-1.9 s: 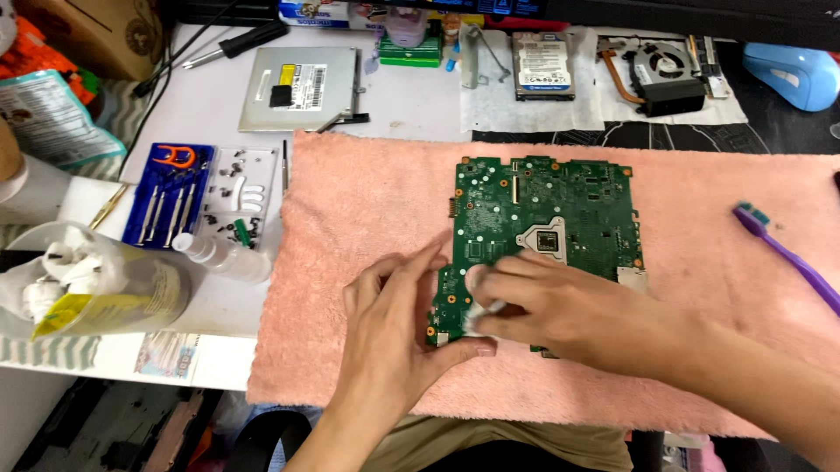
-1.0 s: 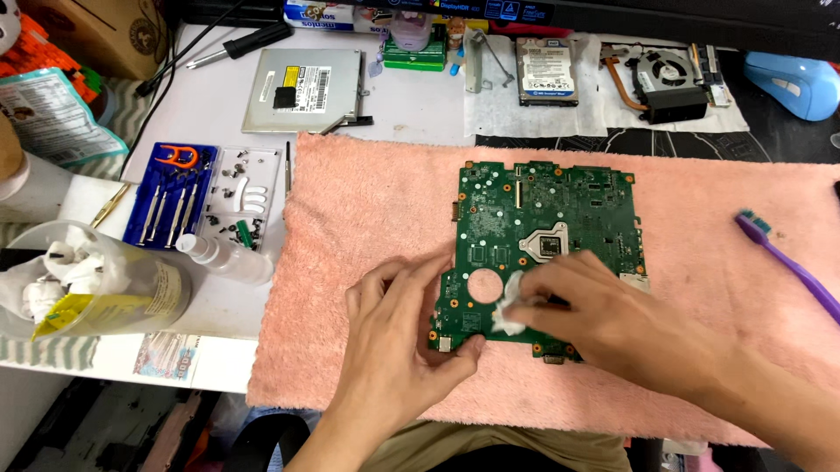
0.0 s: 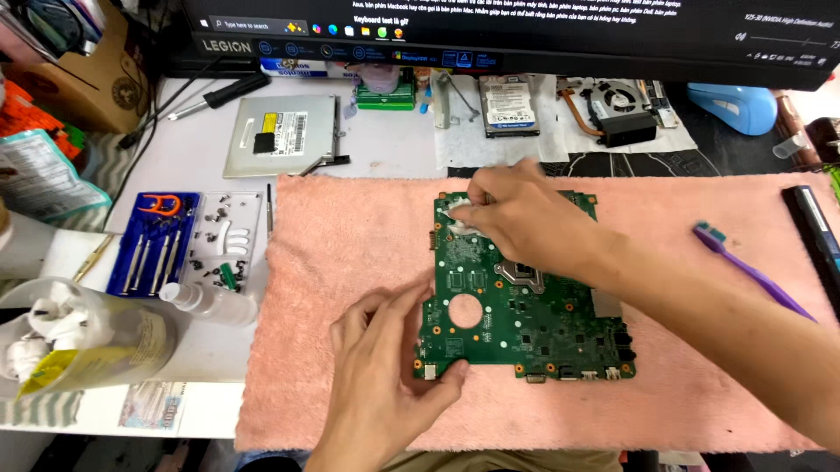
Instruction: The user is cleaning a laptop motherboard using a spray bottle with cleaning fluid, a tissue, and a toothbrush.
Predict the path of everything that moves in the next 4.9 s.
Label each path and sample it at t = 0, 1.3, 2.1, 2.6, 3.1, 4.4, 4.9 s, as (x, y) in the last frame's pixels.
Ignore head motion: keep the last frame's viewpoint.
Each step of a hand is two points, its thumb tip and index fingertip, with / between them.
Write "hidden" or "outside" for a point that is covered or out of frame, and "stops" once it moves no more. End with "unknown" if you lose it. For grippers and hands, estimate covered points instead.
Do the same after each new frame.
crumpled white tissue: (461, 218) (498, 214) (490, 271) (502, 307) (525, 349) (600, 345) (591, 346)
right hand: (472, 221)/(456, 219) (522, 219)/(502, 215) (522, 265)/(501, 270) (540, 302)/(511, 308) (545, 365)/(527, 359) (655, 349)/(607, 357) (646, 367)/(605, 356)

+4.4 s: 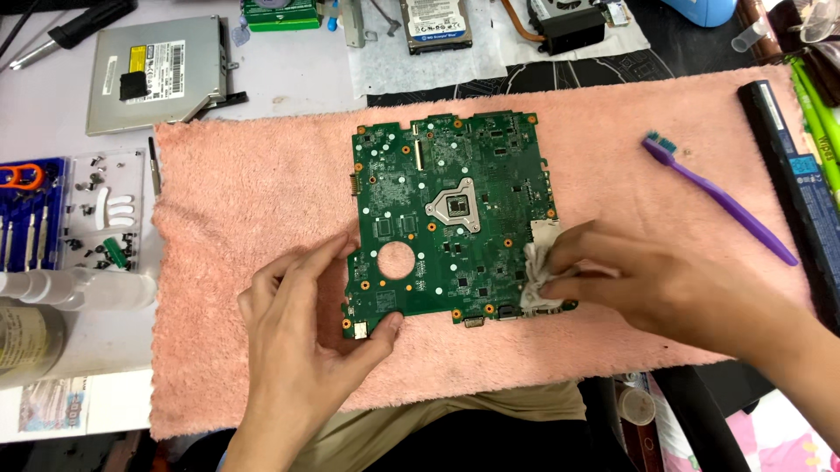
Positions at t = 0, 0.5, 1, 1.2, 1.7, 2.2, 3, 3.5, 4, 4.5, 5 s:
crumpled white tissue: (537, 278) (526, 281) (564, 262) (558, 285) (548, 280) (545, 278) (493, 262) (475, 254) (455, 261) (465, 248) (541, 204)
left hand: (398, 325)/(342, 239) (397, 325)/(345, 240) (393, 329)/(340, 236) (402, 318)/(367, 232) (416, 314)/(361, 232) (416, 313)/(354, 231) (414, 313)/(347, 223) stops
right hand: (593, 276)/(544, 289) (582, 296)/(540, 289) (585, 268)/(557, 257) (603, 283)/(550, 283) (570, 265)/(539, 274) (569, 273)/(545, 272) (510, 249)/(486, 250) (505, 234)/(468, 241) (465, 261)/(451, 246) (497, 244)/(466, 247) (558, 214)/(543, 205)

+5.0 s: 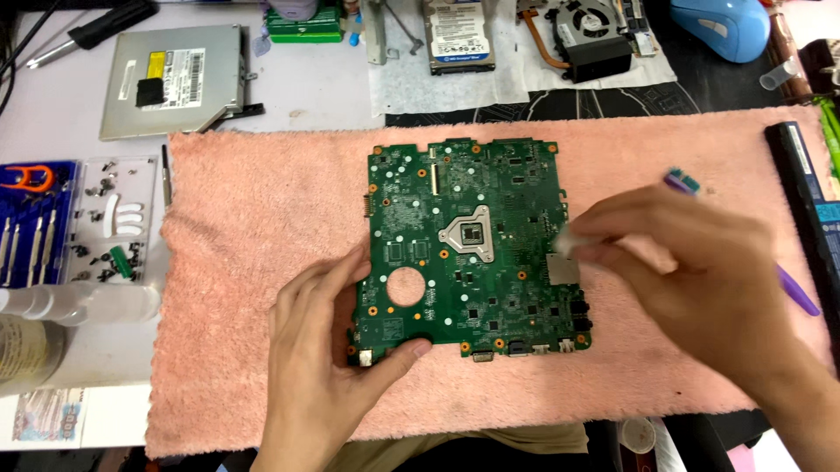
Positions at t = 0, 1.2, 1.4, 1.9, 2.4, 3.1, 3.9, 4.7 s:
crumpled white tissue: (564, 243) (514, 265) (503, 254) (524, 244) (531, 247) (524, 227) (547, 261) (575, 274)
right hand: (582, 254)/(568, 244) (556, 248)/(511, 260) (547, 240)/(510, 249) (552, 252)/(520, 246) (549, 243)/(519, 240) (557, 233)/(525, 235) (548, 269)/(546, 288) (645, 292)/(577, 296)

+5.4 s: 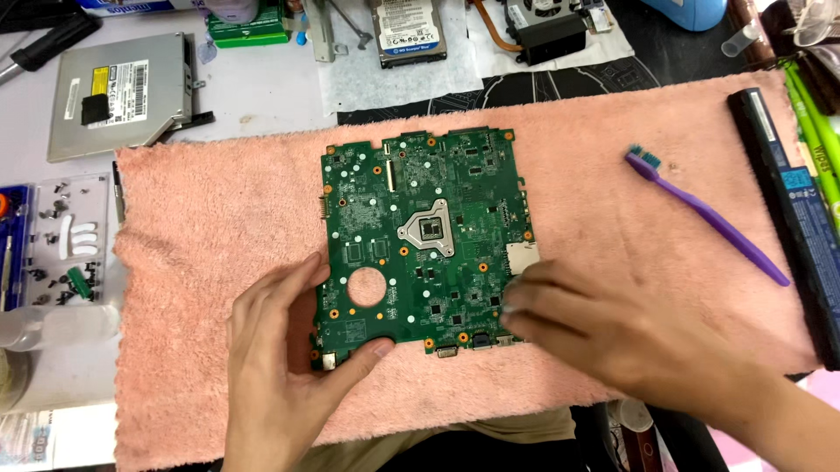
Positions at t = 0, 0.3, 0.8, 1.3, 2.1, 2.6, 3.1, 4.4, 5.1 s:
crumpled white tissue: (507, 315) (506, 306) (513, 325) (488, 297) (455, 312) (474, 309) (433, 258) (409, 180) (402, 163)
right hand: (551, 339)/(516, 321) (547, 339)/(512, 317) (564, 363)/(514, 342) (518, 329)/(487, 314) (493, 348)/(465, 328) (506, 328)/(482, 326) (482, 264)/(437, 272) (431, 182)/(414, 190) (427, 169)/(403, 181)

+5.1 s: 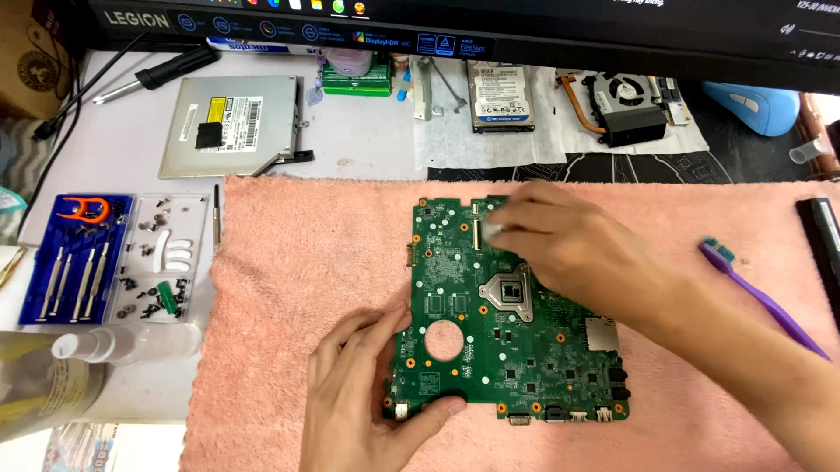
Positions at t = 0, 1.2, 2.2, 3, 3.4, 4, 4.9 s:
crumpled white tissue: (491, 229) (535, 226) (491, 211) (487, 209) (500, 200) (508, 197) (559, 229)
right hand: (514, 238)/(490, 247) (569, 238)/(528, 248) (537, 227)/(495, 233) (537, 207)/(506, 227) (549, 201)/(503, 215) (572, 194)/(510, 201) (609, 241)/(607, 276)

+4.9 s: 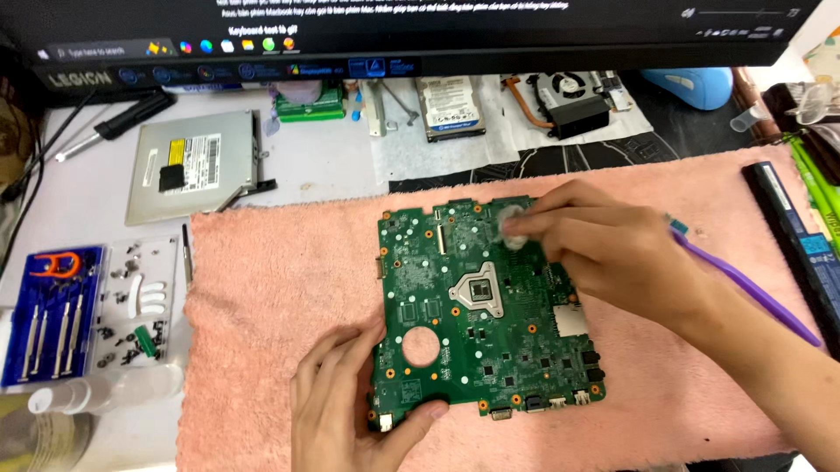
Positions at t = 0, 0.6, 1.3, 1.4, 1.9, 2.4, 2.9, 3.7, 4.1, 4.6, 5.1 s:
crumpled white tissue: (512, 227) (513, 207) (526, 218) (542, 213) (537, 229) (540, 230) (538, 254) (513, 236) (518, 247) (553, 238) (568, 229)
left hand: (444, 403)/(378, 322) (443, 397)/(377, 325) (447, 397)/(411, 360) stops
right hand: (560, 231)/(560, 265) (560, 203)/(525, 209) (558, 224)/(551, 240) (561, 221)/(557, 230) (564, 220)/(559, 240) (574, 236)/(559, 250) (562, 261)/(535, 263) (548, 259)/(569, 261) (558, 248)/(558, 274) (581, 255)/(584, 270) (583, 222)/(561, 222)

